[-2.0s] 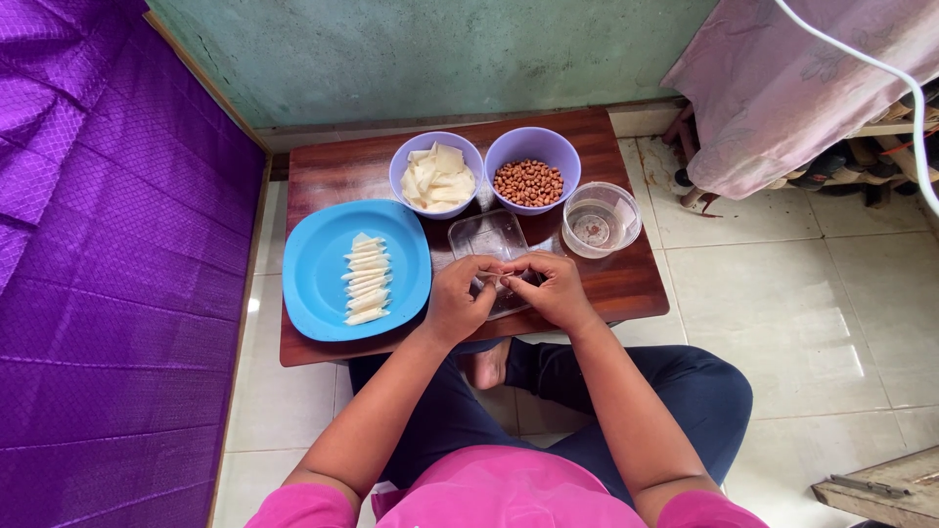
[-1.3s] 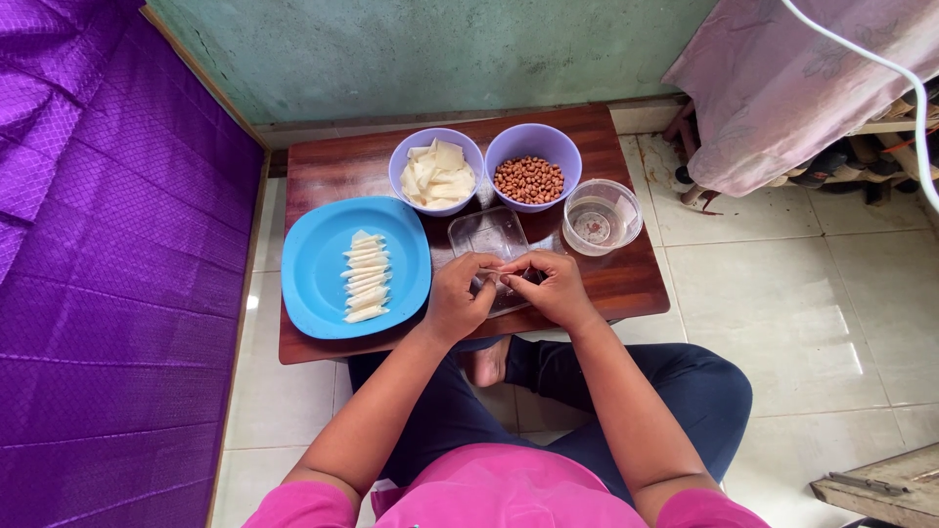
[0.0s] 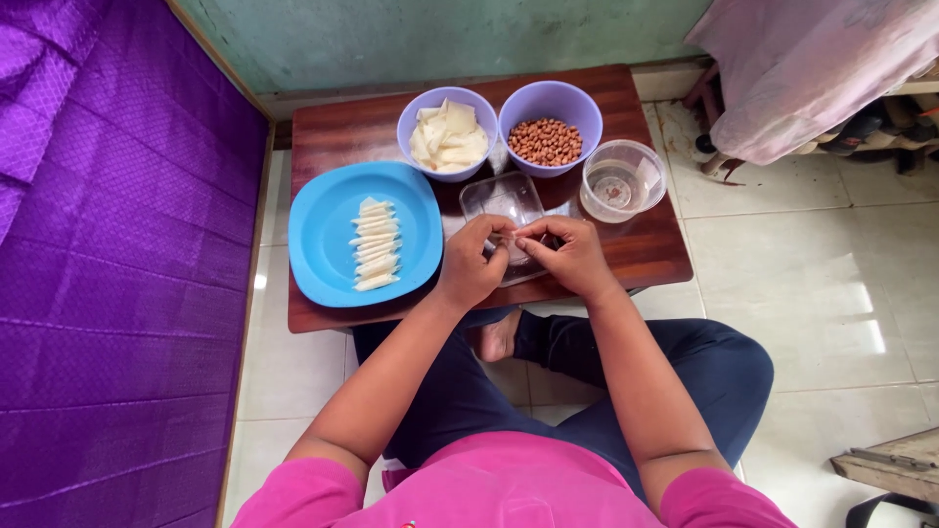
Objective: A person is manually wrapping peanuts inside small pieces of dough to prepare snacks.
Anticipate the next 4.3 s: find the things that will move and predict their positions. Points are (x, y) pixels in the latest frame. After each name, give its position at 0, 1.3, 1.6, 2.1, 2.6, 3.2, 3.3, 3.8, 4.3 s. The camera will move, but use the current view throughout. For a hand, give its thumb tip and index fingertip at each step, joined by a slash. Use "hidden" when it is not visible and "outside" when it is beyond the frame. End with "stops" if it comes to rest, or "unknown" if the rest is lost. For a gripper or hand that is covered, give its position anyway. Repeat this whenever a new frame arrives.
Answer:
left hand: (499, 244)/(516, 232) (509, 241)/(509, 239) (506, 240)/(509, 241) (503, 243)/(506, 245) (499, 242)/(503, 246) (497, 246)/(499, 250) (497, 246)/(500, 251) (498, 246)/(502, 249) (506, 240)/(508, 243)

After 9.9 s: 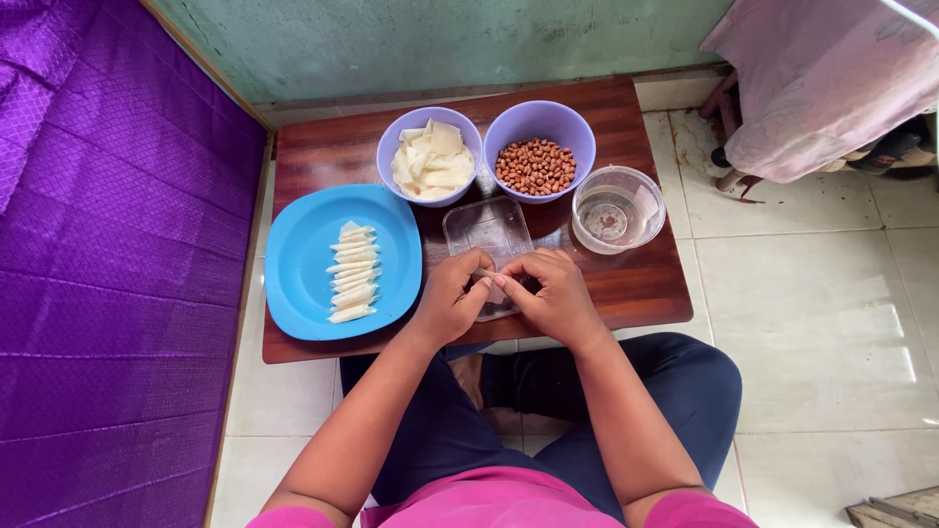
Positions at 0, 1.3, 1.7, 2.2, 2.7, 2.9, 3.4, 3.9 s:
small thin square dough wrapper: (494, 287) (496, 280) (499, 271) (496, 263) (502, 274) (502, 274) (500, 273) (494, 265)
left hand: (489, 282)/(493, 284) (490, 274)/(495, 277) (487, 265)/(494, 271) (479, 272)/(490, 270) (484, 269)/(485, 254) (489, 272)/(486, 257) (486, 265)/(479, 258) (473, 267)/(479, 237)
right hand: (500, 279)/(506, 284) (505, 273)/(507, 277) (513, 262)/(512, 272) (517, 261)/(508, 260) (514, 273)/(511, 269) (514, 273)/(510, 266) (511, 273)/(508, 259) (505, 275)/(506, 255)

